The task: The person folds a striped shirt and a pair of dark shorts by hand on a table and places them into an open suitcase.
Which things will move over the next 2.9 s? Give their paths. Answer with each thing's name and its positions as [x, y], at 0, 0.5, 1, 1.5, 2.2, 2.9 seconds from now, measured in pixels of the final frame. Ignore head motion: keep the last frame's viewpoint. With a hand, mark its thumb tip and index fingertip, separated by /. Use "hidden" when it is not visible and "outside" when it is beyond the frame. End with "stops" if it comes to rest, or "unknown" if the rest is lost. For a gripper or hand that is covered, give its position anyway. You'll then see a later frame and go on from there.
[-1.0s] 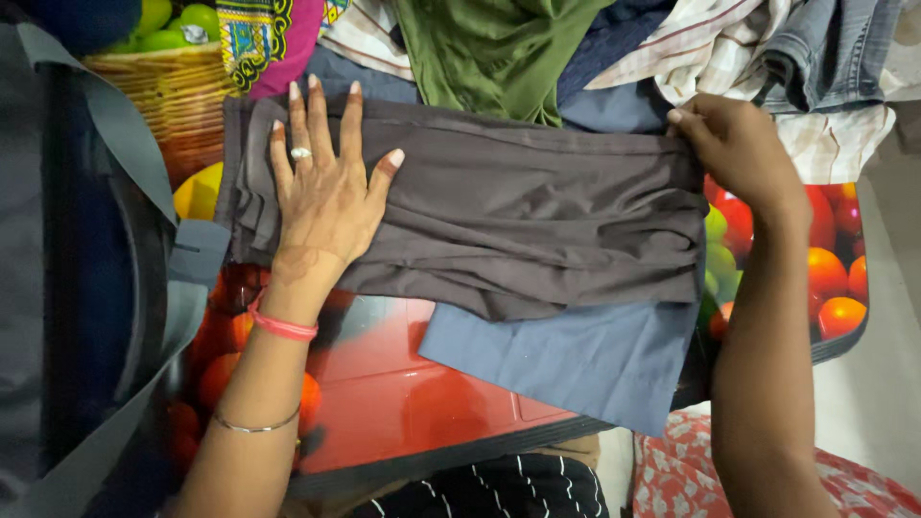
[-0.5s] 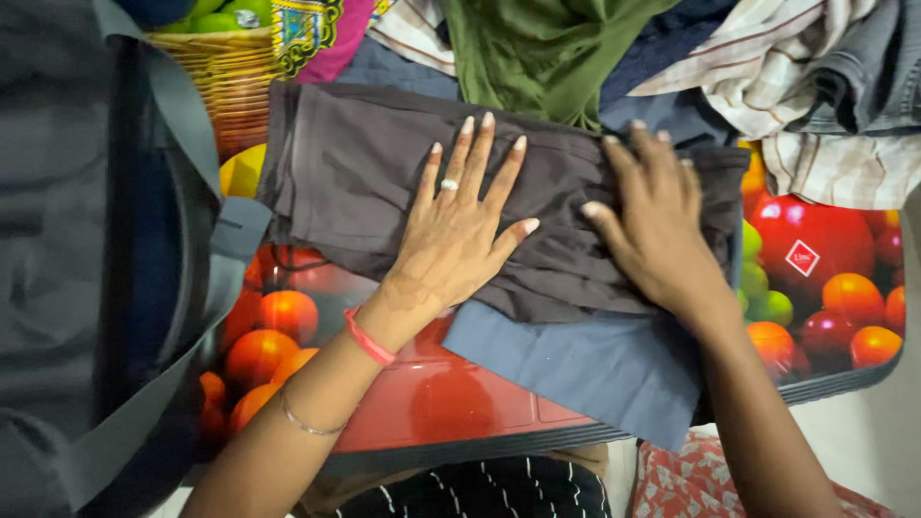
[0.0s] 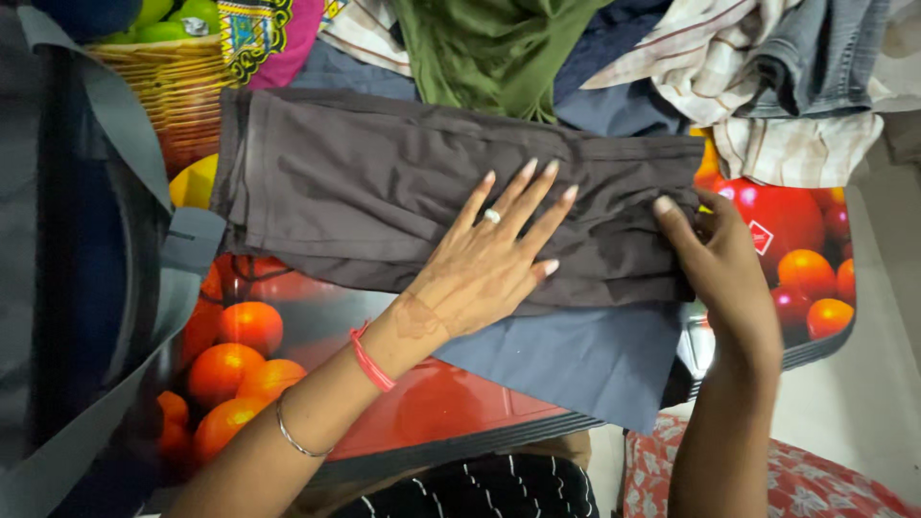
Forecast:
dark gray shorts: [468, 199] [566, 213] [557, 225] [428, 214] [446, 218] [417, 184]
left hand: [554, 265]/[571, 186] [633, 295]/[649, 174] [493, 195]/[531, 134] [345, 161]/[336, 108] [381, 178]/[302, 191] [332, 165]/[325, 115]
right hand: [664, 206]/[680, 187] [749, 247]/[750, 198] [608, 203]/[603, 124] [441, 137]/[416, 112] [531, 152]/[585, 193] [519, 148]/[495, 136]

